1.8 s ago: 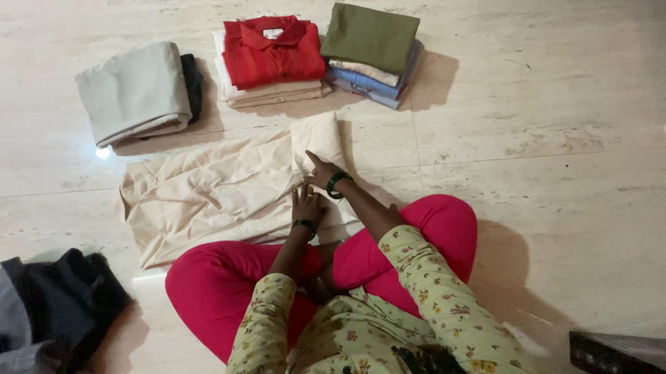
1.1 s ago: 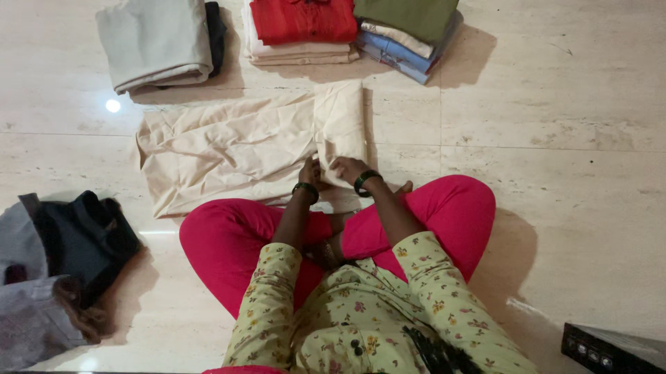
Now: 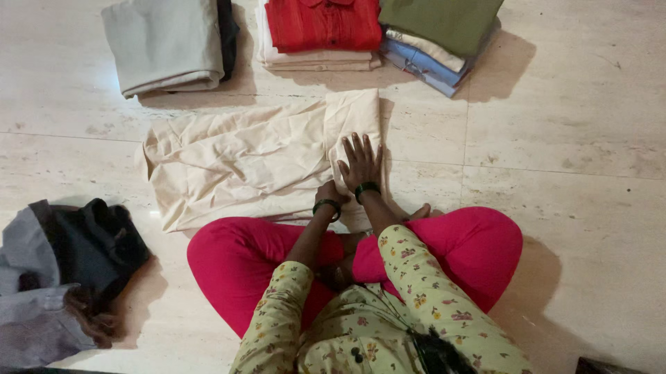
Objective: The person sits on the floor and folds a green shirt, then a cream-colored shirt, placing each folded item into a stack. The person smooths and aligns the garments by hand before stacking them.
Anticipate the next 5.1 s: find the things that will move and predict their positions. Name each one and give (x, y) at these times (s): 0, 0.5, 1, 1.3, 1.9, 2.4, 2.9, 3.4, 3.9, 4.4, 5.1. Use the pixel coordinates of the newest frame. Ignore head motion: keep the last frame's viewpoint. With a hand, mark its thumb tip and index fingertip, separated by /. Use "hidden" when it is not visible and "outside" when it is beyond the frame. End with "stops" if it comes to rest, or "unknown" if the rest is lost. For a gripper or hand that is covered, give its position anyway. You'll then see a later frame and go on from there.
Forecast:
left hand: (350, 200)/(338, 188) (335, 192)/(330, 181) (372, 197)/(361, 168) (373, 211)/(362, 184) (376, 224)/(361, 176) (379, 214)/(372, 177) (378, 220)/(373, 192) (377, 226)/(366, 186) (379, 230)/(368, 187) (370, 190)/(357, 164) (379, 200)/(372, 164)
right hand: (339, 162)/(345, 138) (342, 171)/(347, 147) (373, 154)/(375, 142) (343, 157)/(356, 134) (342, 138)/(348, 112) (347, 192)/(356, 169) (341, 179)/(351, 157) (344, 140)/(348, 117) (365, 131)/(377, 109) (359, 168)/(366, 147) (343, 184)/(347, 158)

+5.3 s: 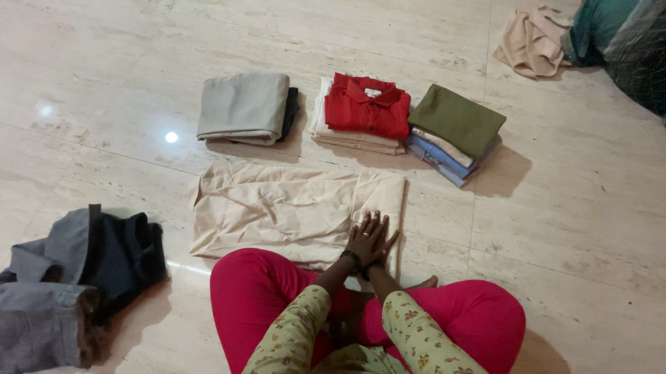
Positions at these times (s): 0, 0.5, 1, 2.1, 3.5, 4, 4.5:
cream-colored shirt: (298, 215) (298, 215) (298, 215) (298, 215) (322, 210) (314, 212) (313, 210)
left hand: (386, 256)/(384, 222) (370, 241)/(373, 229) (388, 229)/(371, 206) (389, 224)/(376, 205) (363, 217)/(362, 187) (331, 209)/(331, 203) (311, 202)/(304, 183)
right hand: (354, 233)/(363, 211) (365, 252)/(366, 236) (386, 231)/(389, 213) (390, 226)/(396, 209) (394, 215)/(395, 203) (395, 217)/(400, 209) (395, 220)/(404, 203)

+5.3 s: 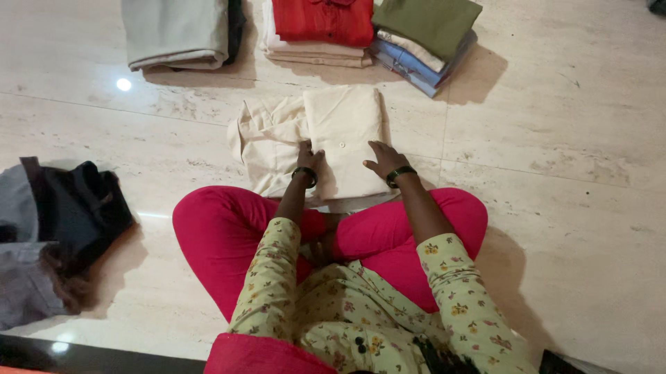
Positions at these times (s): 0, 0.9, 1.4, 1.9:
left hand: (325, 146)/(315, 135) (365, 185)/(360, 162) (368, 190)/(361, 156) (368, 195)/(362, 158)
right hand: (364, 163)/(372, 141) (338, 153)/(343, 132) (341, 124)/(343, 105) (359, 108)/(365, 91)

